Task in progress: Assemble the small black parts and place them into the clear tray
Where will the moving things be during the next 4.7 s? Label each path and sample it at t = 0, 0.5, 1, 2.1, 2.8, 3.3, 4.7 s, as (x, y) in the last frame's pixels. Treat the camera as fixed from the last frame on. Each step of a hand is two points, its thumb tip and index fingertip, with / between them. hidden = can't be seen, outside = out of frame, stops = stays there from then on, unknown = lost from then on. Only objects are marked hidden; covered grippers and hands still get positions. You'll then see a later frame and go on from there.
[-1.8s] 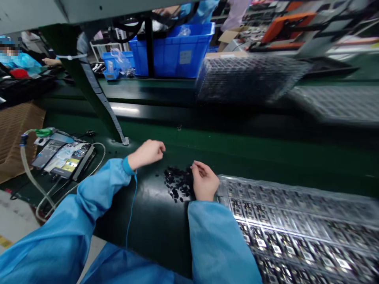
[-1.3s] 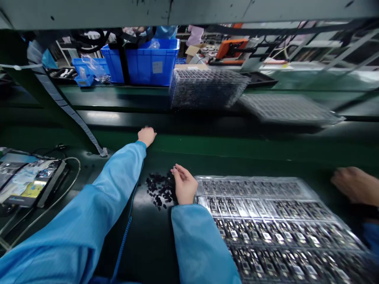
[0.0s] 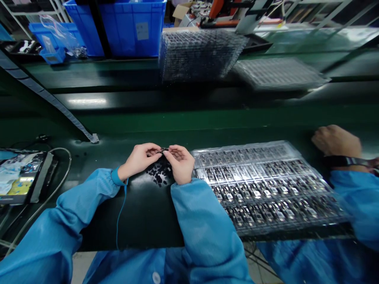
small metal and black module: (163, 150) (162, 153) (162, 148) (229, 169) hidden hidden hidden
small black cap: hidden hidden hidden hidden hidden (155, 172) (164, 149)
left hand: (162, 154)/(162, 151) (163, 158)/(163, 153) (164, 156)/(161, 148) (149, 139)/(148, 136) (139, 136)/(141, 135) (104, 146)/(104, 146) (164, 150)/(159, 146)
right hand: (165, 151)/(170, 147) (165, 151)/(168, 149) (176, 147)/(171, 144) (224, 167)/(225, 171) (242, 176)/(254, 183) (157, 170)/(159, 173) (167, 148)/(163, 147)

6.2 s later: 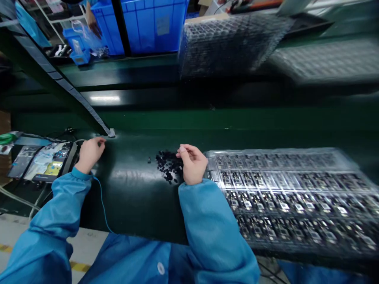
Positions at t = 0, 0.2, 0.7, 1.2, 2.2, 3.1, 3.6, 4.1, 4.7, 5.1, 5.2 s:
small metal and black module: (212, 106) (212, 106) (212, 106) (212, 106) (212, 106) (181, 105) (185, 104) (168, 144) (172, 149) stops
small black cap: (180, 148) (181, 148) (180, 148) (172, 150) (177, 149) (188, 144) (186, 145) (177, 147) (172, 149) stops
left hand: (103, 144)/(105, 141) (120, 146)/(123, 143) (148, 159)/(150, 159) (169, 151)/(171, 153) (175, 153)/(179, 149) (183, 111)/(176, 107) (183, 103)/(181, 101) (165, 146)/(163, 142) (167, 154)/(170, 149) stops
right hand: (181, 147)/(180, 145) (181, 147)/(181, 146) (179, 147)/(179, 147) (172, 153)/(173, 150) (179, 149)/(179, 145) (191, 147)/(188, 143) (188, 146)/(185, 144) (180, 148)/(178, 145) (171, 152)/(175, 147) stops

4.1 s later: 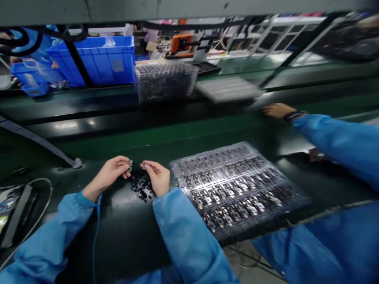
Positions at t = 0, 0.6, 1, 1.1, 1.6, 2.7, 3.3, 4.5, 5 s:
small metal and black module: (130, 165) (135, 168) (136, 168) (136, 168) (133, 168) (130, 179) (133, 180) hidden hidden
left hand: (132, 166)/(131, 162) (135, 173)/(138, 168) (136, 173)/(138, 166) (137, 174)/(138, 166) (136, 171)/(136, 163) (134, 172)/(134, 169) (134, 172)/(134, 167) (123, 165)/(126, 163) (120, 184)/(122, 185)
right hand: (145, 165)/(144, 162) (138, 170)/(142, 165) (138, 171)/(142, 165) (139, 171)/(142, 164) (139, 169)/(139, 166) (131, 179)/(134, 179) (138, 180)/(140, 181) (214, 184)/(218, 181) (139, 177)/(137, 176)

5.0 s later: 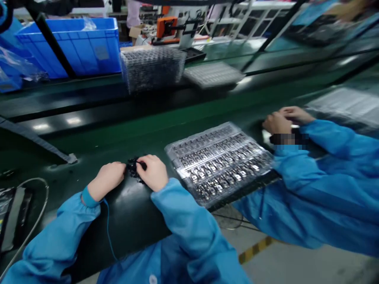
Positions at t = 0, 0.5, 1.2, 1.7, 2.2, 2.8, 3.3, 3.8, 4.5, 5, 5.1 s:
small black cap: (137, 162) (130, 154) (136, 153) hidden hidden (138, 151) (137, 152) (138, 152) hidden hidden hidden
left hand: (121, 173)/(122, 174) (129, 154)/(128, 154) (136, 155)/(134, 154) (138, 156)/(136, 155) (137, 155)/(135, 154) (135, 150)/(134, 152) (137, 154)/(136, 154) stops
right hand: (139, 163)/(137, 162) (132, 160)/(130, 155) (138, 155)/(135, 153) (140, 155)/(135, 152) (140, 155)/(136, 152) (141, 151)/(139, 148) (139, 151)/(138, 150) (139, 154)/(138, 150) stops

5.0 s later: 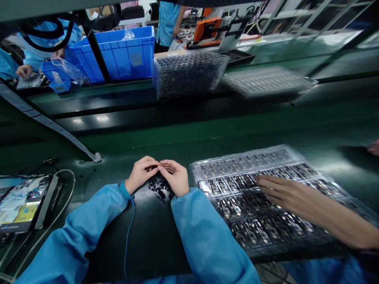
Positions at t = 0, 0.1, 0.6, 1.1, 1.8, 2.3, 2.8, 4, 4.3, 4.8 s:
right hand: (159, 166)/(161, 162) (159, 166)/(161, 162) (159, 166)/(161, 162) (167, 162)/(168, 158) (164, 164)/(163, 160) stops

